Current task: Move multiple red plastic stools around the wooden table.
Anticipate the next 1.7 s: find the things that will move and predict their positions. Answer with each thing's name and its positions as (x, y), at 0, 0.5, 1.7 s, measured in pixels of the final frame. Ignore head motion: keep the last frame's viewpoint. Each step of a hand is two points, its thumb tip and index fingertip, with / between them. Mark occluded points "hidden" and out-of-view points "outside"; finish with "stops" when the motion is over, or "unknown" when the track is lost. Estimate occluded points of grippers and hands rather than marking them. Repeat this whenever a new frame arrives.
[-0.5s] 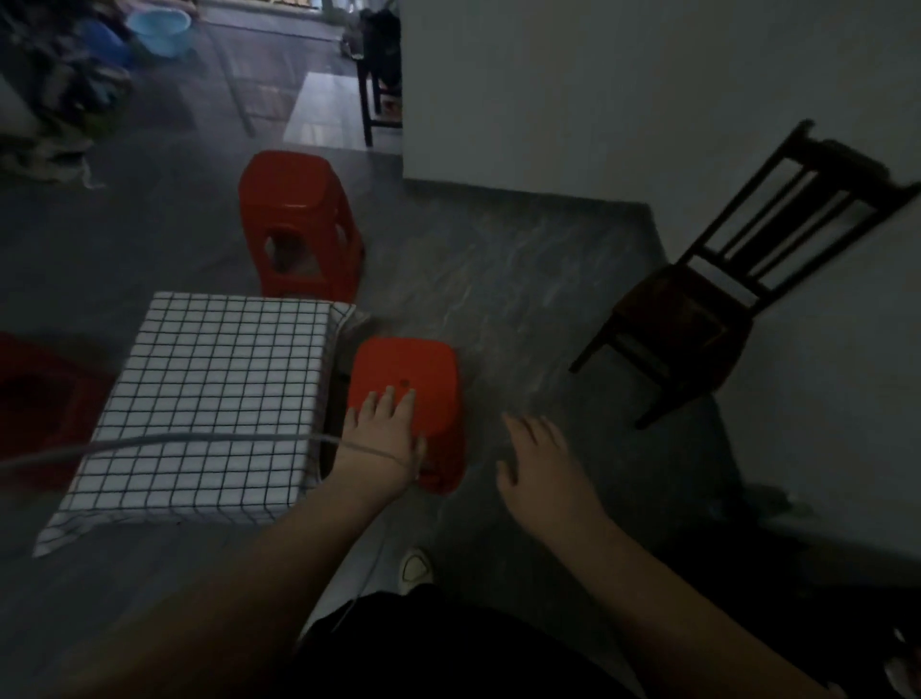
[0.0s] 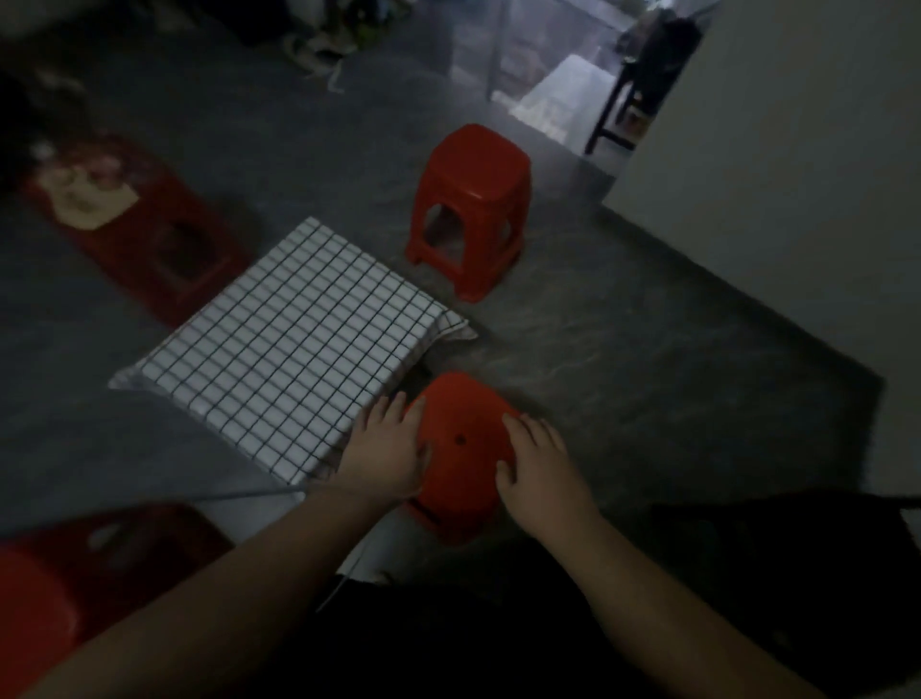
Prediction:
red plastic stool: (460, 442) (460, 442) (502, 476)
left hand: (431, 440)/(421, 390) (482, 442)/(443, 417) (529, 533)/(481, 530)
right hand: (503, 462)/(510, 412) (541, 404)/(517, 375) (549, 472)/(531, 432)

